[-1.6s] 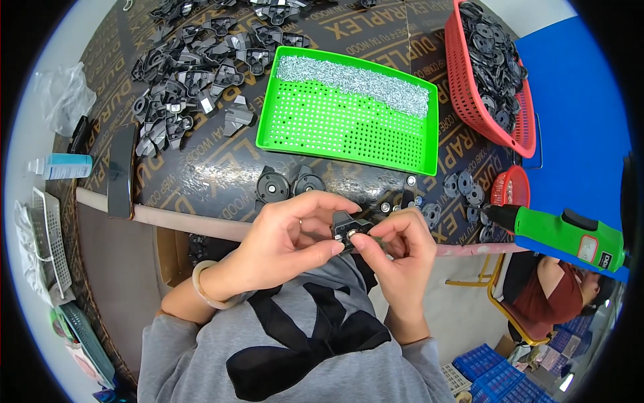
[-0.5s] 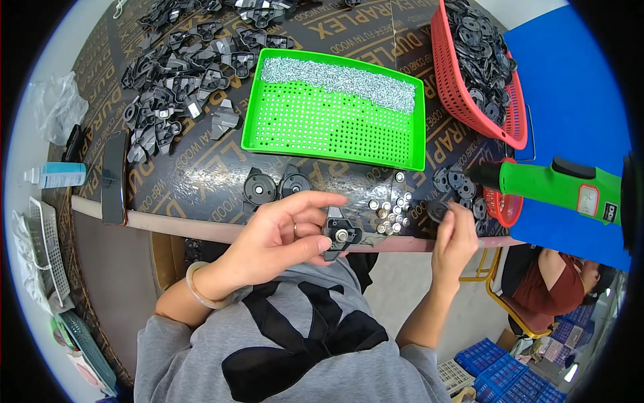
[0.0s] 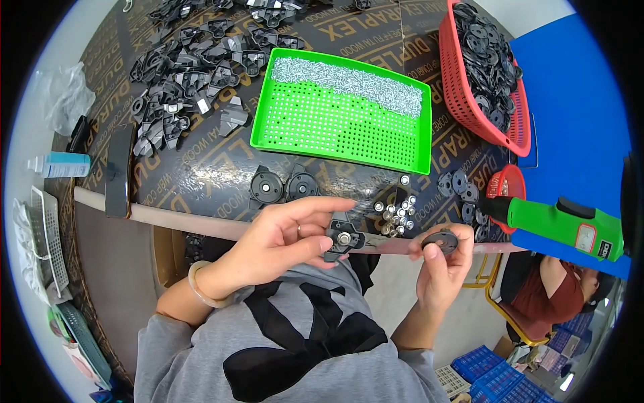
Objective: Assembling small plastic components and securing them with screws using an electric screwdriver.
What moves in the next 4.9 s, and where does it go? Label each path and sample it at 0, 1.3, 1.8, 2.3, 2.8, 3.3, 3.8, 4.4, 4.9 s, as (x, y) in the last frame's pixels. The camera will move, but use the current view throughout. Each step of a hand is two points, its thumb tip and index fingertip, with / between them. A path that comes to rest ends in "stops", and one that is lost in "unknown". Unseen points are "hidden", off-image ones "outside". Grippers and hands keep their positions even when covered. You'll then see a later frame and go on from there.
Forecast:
black plastic bracket: (342, 237) (347, 238) (348, 238) (347, 238) (372, 223) (346, 208) (328, 205) stops
black plastic disc: (440, 243) (354, 243) (356, 242) (351, 243) (373, 226) (349, 210) (330, 206) stops
black plastic bracket: (233, 117) (233, 117) (233, 117) (233, 117) (233, 117) (233, 117) (233, 117) (249, 146) (268, 180)
left hand: (327, 245)/(348, 201) (340, 269)/(361, 205) (342, 270)/(360, 206) (341, 268)/(362, 204) (356, 273)/(374, 209) (504, 342)/(522, 303) (253, 278)/(265, 257) (231, 127)/(237, 104) (253, 156)/(260, 146)
right hand: (426, 246)/(442, 236) (362, 233)/(370, 224) (368, 232)/(374, 228) (360, 229)/(369, 225) (380, 206)/(383, 206) (363, 202)/(371, 199) (338, 201)/(345, 198) (398, 207)/(403, 200) (414, 207)/(423, 202)

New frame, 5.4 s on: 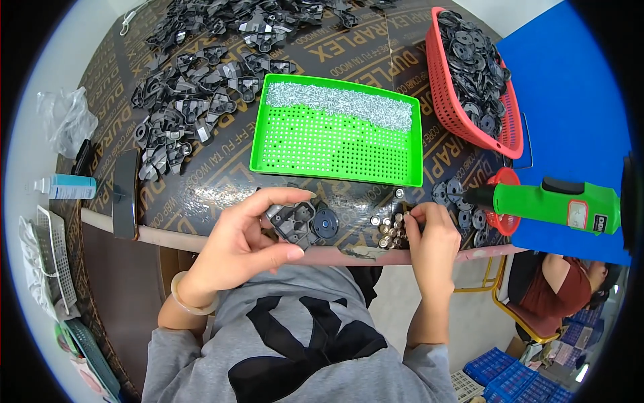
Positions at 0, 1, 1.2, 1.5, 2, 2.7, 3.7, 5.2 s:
black plastic bracket: (295, 224) (341, 247) (339, 247) (341, 248) (339, 237) (348, 240) (354, 237) (389, 237)
black plastic disc: (441, 193) (441, 193) (441, 193) (444, 193) (439, 243) (408, 253) (371, 243) (391, 238)
left hand: (297, 253)/(303, 199) (339, 274)/(349, 232) (340, 274)/(348, 229) (336, 276)/(342, 225) (328, 269)/(339, 201) (339, 272)/(343, 213) (345, 265)/(344, 210) (332, 257)/(339, 216)
right hand: (413, 217)/(420, 215) (348, 255)/(365, 248) (396, 237)/(406, 232) (460, 205)/(462, 182) (444, 239)/(443, 243) (411, 248)/(414, 247) (385, 238)/(392, 220) (399, 234)/(401, 222)

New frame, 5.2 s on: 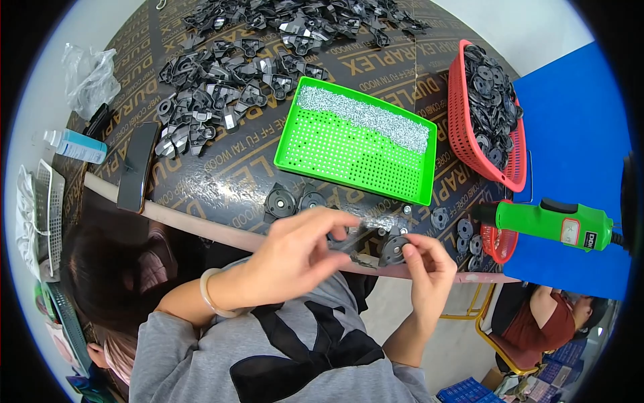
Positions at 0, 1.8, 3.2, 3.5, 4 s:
black plastic bracket: (392, 249) (361, 213) (363, 237) (351, 234) (367, 236)
black plastic disc: (396, 249) (366, 214) (364, 238) (360, 235) (375, 236)
right hand: (402, 247)/(405, 237) (377, 214)/(383, 211) (384, 235)/(397, 227) (267, 400)/(226, 376) outside

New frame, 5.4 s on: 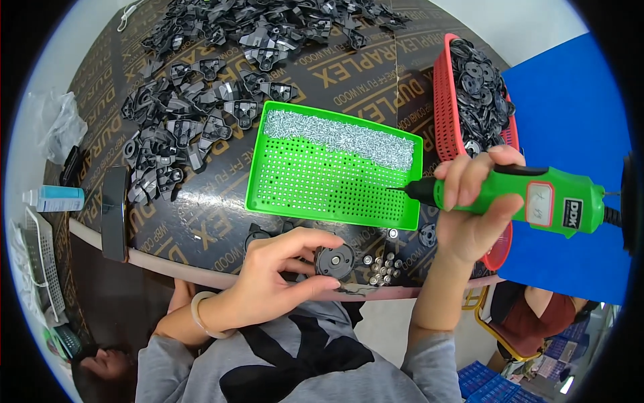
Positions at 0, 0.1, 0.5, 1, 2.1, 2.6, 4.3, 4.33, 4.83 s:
green electric screwdriver: (513, 195) (501, 191) (483, 184) (496, 195) (500, 303) (518, 257) (499, 285) (500, 285) (500, 273)
black plastic bracket: (331, 259) (331, 258) (332, 251) (330, 244) (336, 249) (334, 241) (340, 251) (340, 250) (343, 255)
black plastic disc: (335, 259) (336, 258) (336, 251) (334, 244) (339, 249) (338, 241) (344, 251) (344, 250) (347, 255)
left hand: (333, 280)/(339, 242) (334, 278)/(339, 237) (333, 274)/(338, 231) (334, 270)/(336, 223) (337, 271)/(341, 227) (337, 265)/(339, 221) (344, 273)/(346, 228) (344, 273)/(347, 229) (344, 276)/(350, 233)
right hand: (521, 208)/(492, 145) (499, 189)/(478, 141) (454, 160)/(458, 139) (472, 173)/(478, 146) (470, 310)/(496, 275) (501, 242)/(522, 199) (435, 305)/(499, 253) (432, 304)/(497, 253) (459, 284)/(498, 232)

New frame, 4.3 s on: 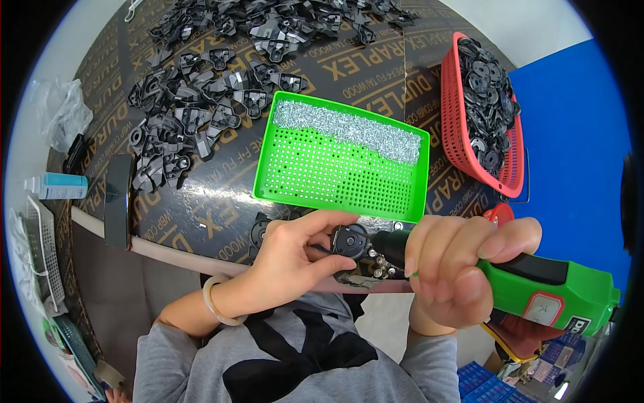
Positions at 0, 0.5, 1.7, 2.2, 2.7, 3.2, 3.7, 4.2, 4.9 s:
green electric screwdriver: (506, 276) (507, 265) (525, 235) (495, 305) (487, 306) (504, 300) (520, 276) (516, 289) (512, 294)
black plastic bracket: (346, 241) (349, 246) (339, 231) (340, 235) (341, 237) (316, 241) (172, 275) hidden hidden
black plastic disc: (350, 241) (353, 246) (343, 231) (344, 235) (345, 236) (320, 240) (174, 275) hidden hidden
left hand: (350, 264)/(354, 220) (349, 267)/(357, 224) (341, 255)/(341, 209) (344, 260)/(347, 212) (343, 260)/(347, 215) (316, 263)/(321, 215) (172, 286)/(176, 267) (207, 246)/(206, 234) (210, 257)/(209, 250)
right hand: (441, 292)/(505, 243) (469, 272)/(505, 223) (510, 214)/(528, 185) (462, 322)/(503, 271) (449, 317)/(482, 275) (489, 322)/(521, 252) (521, 264)/(536, 226) (510, 275)/(527, 237) (502, 283)/(522, 245)

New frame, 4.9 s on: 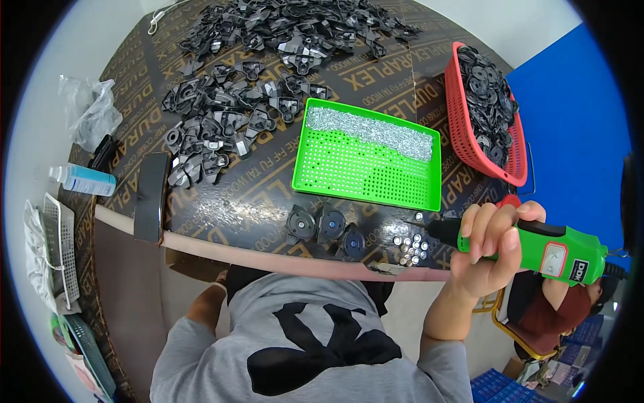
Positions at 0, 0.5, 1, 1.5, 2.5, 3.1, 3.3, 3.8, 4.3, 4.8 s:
green electric screwdriver: (525, 245) (525, 218) (505, 183) (496, 165) (497, 168) (524, 245) (520, 241) (515, 239) (504, 226) (481, 157)
black plastic bracket: (351, 242) (351, 242) (351, 242) (364, 248) (354, 232) (363, 227) (365, 228) (365, 229) (356, 221) (346, 218)
black plastic disc: (353, 244) (353, 244) (353, 244) (365, 250) (356, 233) (367, 228) (368, 229) (368, 229) (359, 222) (350, 218)
left hand: (230, 268)/(228, 262) (231, 305)/(228, 302) (351, 252)/(353, 222) (363, 257)/(367, 240) (366, 232)/(371, 212) (374, 246)/(377, 207) (375, 247)/(377, 210) (374, 247)/(376, 208) (365, 241)/(366, 202) (355, 239)/(357, 196)
right hand: (515, 233)/(526, 204) (506, 196)/(516, 172) (476, 155)/(489, 145) (465, 142)/(476, 130) (469, 144)/(481, 134) (516, 258)/(538, 216) (503, 250)/(526, 209) (496, 247)/(511, 216) (484, 235)/(499, 196) (439, 132)/(457, 121)

